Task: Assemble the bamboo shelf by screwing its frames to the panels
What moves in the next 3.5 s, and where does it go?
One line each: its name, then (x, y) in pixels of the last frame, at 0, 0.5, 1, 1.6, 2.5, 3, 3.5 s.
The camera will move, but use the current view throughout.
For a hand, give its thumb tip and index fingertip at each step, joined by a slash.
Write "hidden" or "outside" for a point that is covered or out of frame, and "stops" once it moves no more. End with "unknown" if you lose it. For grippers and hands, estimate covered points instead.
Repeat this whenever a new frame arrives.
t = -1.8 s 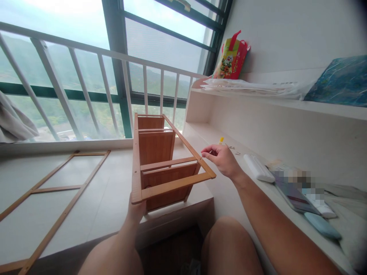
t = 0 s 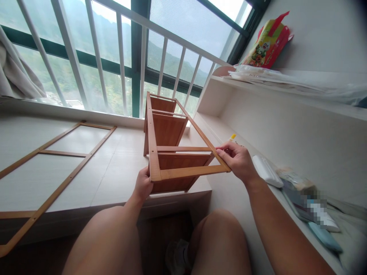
metal hex key: hidden hidden hidden hidden (233, 143) (224, 144) (226, 144)
right hand: (217, 152)/(217, 152) (220, 149)/(219, 152) (217, 149)/(222, 156) (221, 151)/(220, 153) (236, 141)/(233, 141) (228, 140)/(227, 142) (230, 139)/(227, 143)

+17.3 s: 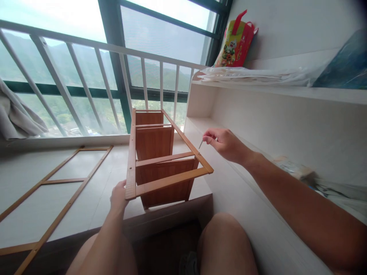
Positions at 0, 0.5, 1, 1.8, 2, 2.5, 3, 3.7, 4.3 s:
partly assembled bamboo shelf: (162, 157) (157, 156) (156, 157) (155, 155) stops
left hand: (133, 183)/(132, 186) (135, 193)/(135, 193) (139, 198)/(139, 192) (134, 194)/(135, 191) (135, 195)/(135, 191) (135, 194)/(135, 191) (134, 195)/(134, 188) stops
right hand: (204, 138)/(205, 144) (205, 140)/(205, 145) (205, 136)/(204, 140) (204, 139)/(206, 144) (203, 140)/(206, 144) (203, 140)/(205, 145) (204, 140)/(206, 145) (207, 142)/(206, 147) (204, 141)/(211, 148)

